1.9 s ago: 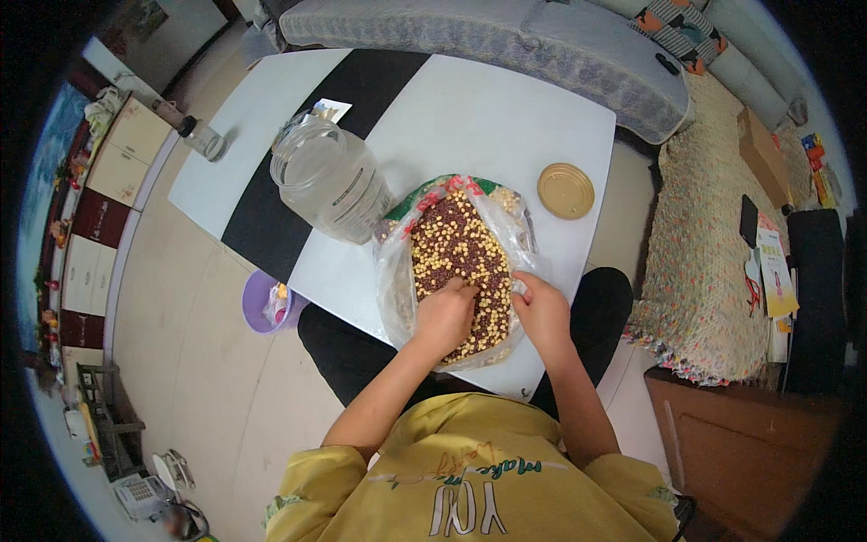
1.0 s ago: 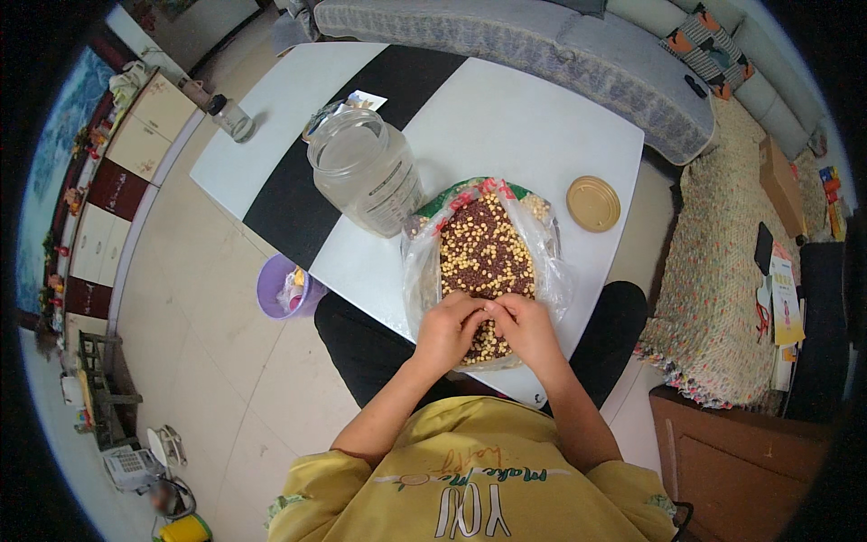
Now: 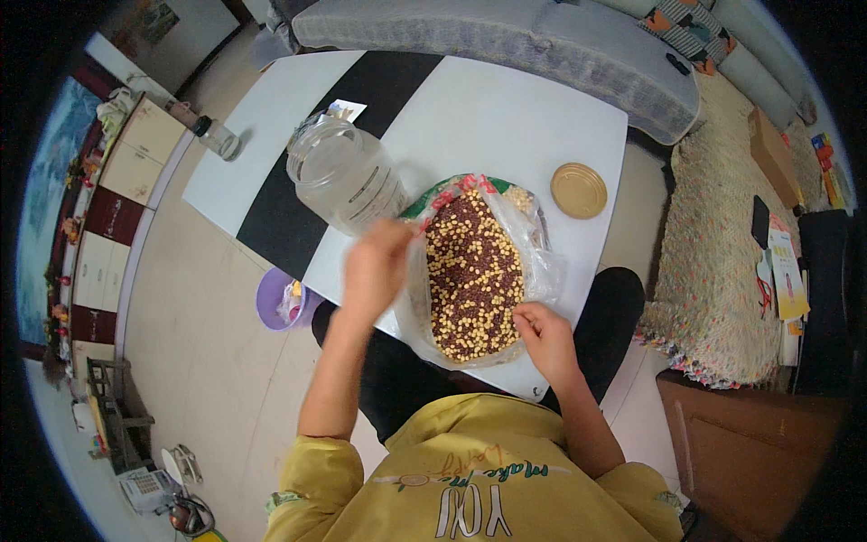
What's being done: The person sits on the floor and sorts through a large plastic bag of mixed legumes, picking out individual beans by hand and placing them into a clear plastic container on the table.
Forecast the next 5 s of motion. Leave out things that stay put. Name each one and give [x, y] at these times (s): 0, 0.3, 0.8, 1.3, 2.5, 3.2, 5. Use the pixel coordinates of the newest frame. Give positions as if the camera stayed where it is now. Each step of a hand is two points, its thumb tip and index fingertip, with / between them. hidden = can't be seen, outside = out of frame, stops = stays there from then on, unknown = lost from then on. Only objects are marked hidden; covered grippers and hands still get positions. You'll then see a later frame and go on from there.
small pale yellow bean: hidden hidden hidden hidden hidden [495, 335] [496, 361]
left hand: [398, 244]/[406, 228] [443, 307]/[444, 293] [480, 316]/[480, 309] [438, 302]/[439, 286] [461, 338]/[462, 321] [491, 338]/[491, 334] [483, 366]/[494, 354]
right hand: [516, 320]/[516, 312] [510, 320]/[510, 312] [521, 322]/[520, 314] [522, 327]/[522, 317] [513, 339]/[511, 330] [503, 339]/[502, 329] [504, 361]/[497, 349]

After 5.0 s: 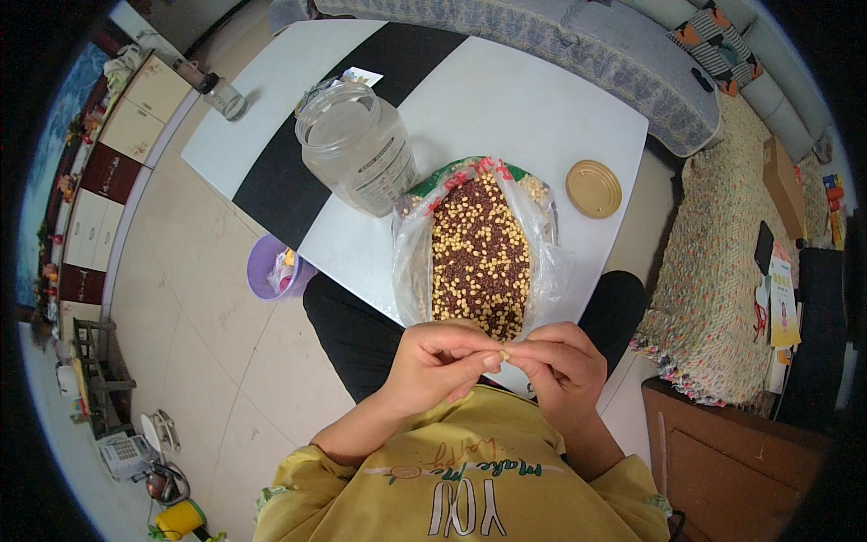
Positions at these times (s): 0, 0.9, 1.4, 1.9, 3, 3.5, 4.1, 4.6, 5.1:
small pale yellow bean: [504, 355] [223, 256] hidden hidden hidden hidden hidden hidden hidden
left hand: [490, 359]/[503, 348] [219, 258]/[215, 256] [424, 285]/[430, 269] [462, 287]/[463, 279] [440, 291]/[444, 284] [441, 289]/[446, 279] [447, 287]/[446, 281] [367, 182]/[375, 167] [360, 179]/[360, 168]
right hand: [512, 355]/[508, 343] [523, 297]/[523, 274] [518, 288]/[520, 278] [526, 283]/[528, 264] [531, 260]/[533, 256] [517, 288]/[518, 279] [514, 294]/[514, 281] [518, 294]/[517, 285] [526, 288]/[526, 278]

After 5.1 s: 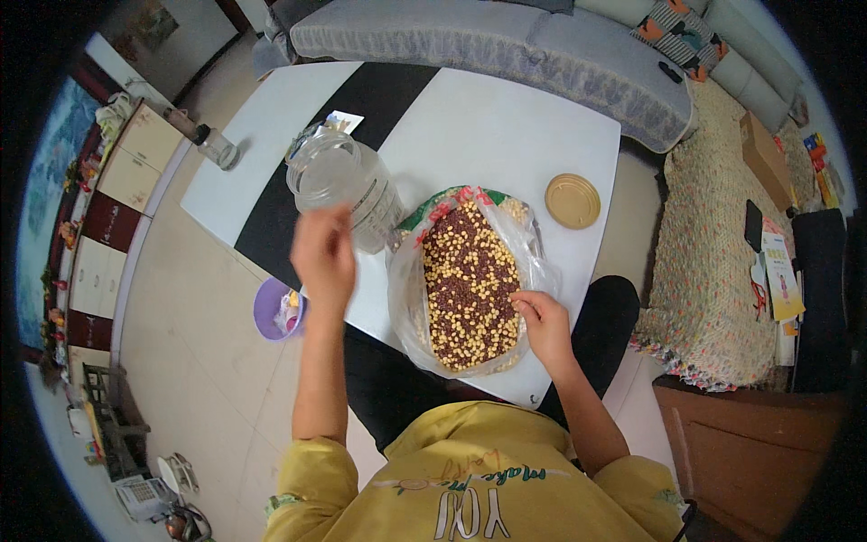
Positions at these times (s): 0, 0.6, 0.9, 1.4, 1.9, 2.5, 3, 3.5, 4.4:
small bean: hidden hidden hidden [502, 294] [312, 145] hidden hidden hidden hidden
left hand: [348, 220]/[347, 210] [452, 337]/[453, 324] [447, 334]/[449, 320] [445, 336]/[447, 326] [446, 340]/[448, 331] [446, 340]/[448, 327] [447, 322]/[444, 314] [448, 299]/[449, 284] [443, 281]/[444, 272]
right hand: [517, 305]/[517, 296] [506, 308]/[504, 299] [515, 296]/[509, 281] [504, 296]/[507, 292] [320, 150]/[331, 143] [463, 197]/[469, 189] [514, 313]/[513, 304] [507, 303]/[505, 291] [506, 271]/[507, 268]

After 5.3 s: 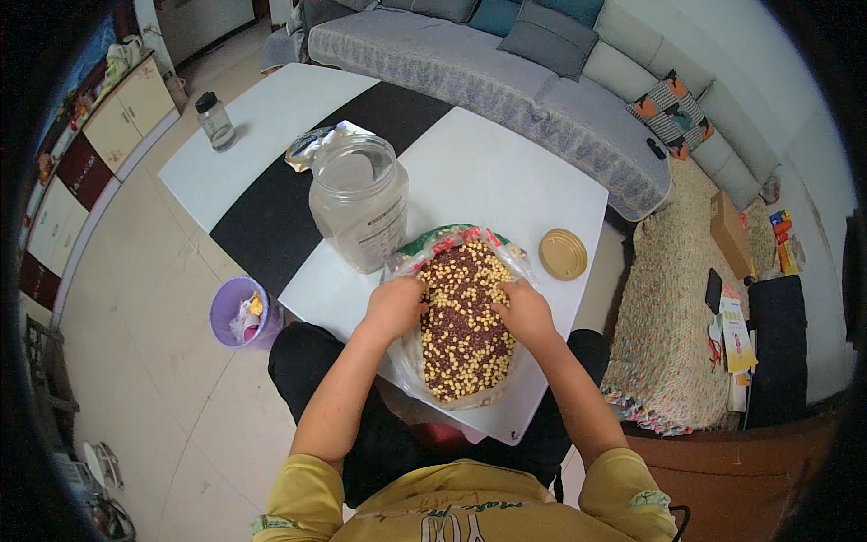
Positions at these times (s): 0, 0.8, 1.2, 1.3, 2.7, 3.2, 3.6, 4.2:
left hand: [421, 309]/[417, 298] [426, 314]/[421, 303] [432, 325]/[437, 310] [435, 331]/[441, 315] [435, 340]/[436, 331] [442, 333]/[442, 325] [458, 320]/[461, 310] [455, 328]/[460, 317]
right hand: [499, 306]/[500, 294] [501, 302]/[500, 300] [501, 327]/[503, 325] [510, 320]/[510, 318] [493, 325]/[494, 322] [492, 303]/[493, 301] [499, 310]/[498, 304] [505, 312]/[504, 306]

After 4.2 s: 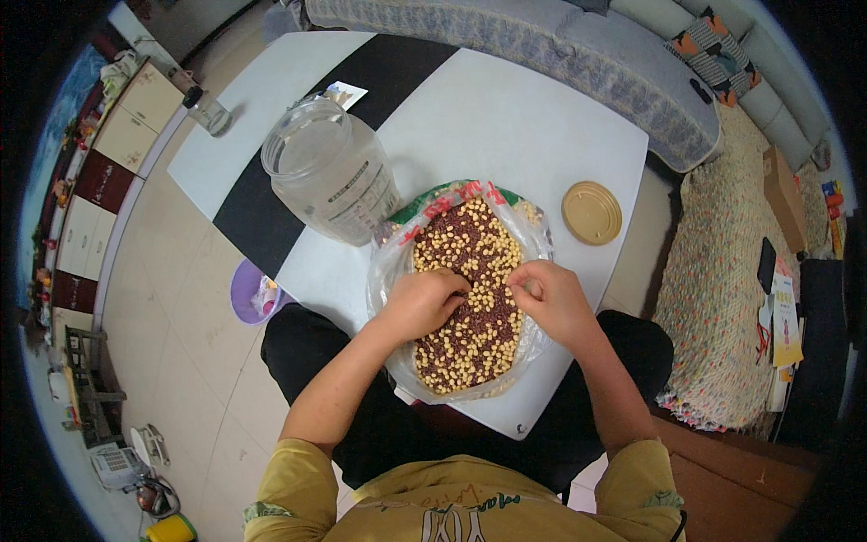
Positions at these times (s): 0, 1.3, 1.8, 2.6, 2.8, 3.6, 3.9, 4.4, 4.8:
left hand: [459, 304]/[464, 291] [458, 297]/[462, 290] [458, 306]/[464, 297] [462, 300]/[466, 293] [465, 293]/[466, 292] [194, 274]/[192, 268] [314, 277]/[317, 266] [428, 282]/[431, 274] [433, 301]/[443, 276]

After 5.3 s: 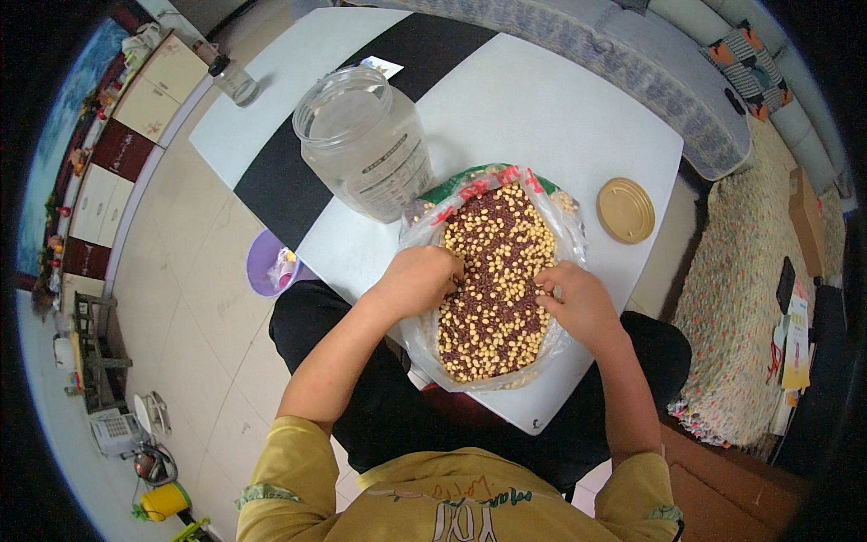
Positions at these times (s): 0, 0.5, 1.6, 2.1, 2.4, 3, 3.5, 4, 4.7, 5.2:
left hand: [448, 294]/[454, 277] [455, 300]/[462, 282] [461, 302]/[470, 287] [495, 355]/[499, 345] [494, 353]/[496, 346] [483, 309]/[482, 305] [217, 238]/[215, 236] [343, 244]/[344, 235] [469, 310]/[465, 295] [445, 286]/[453, 276]

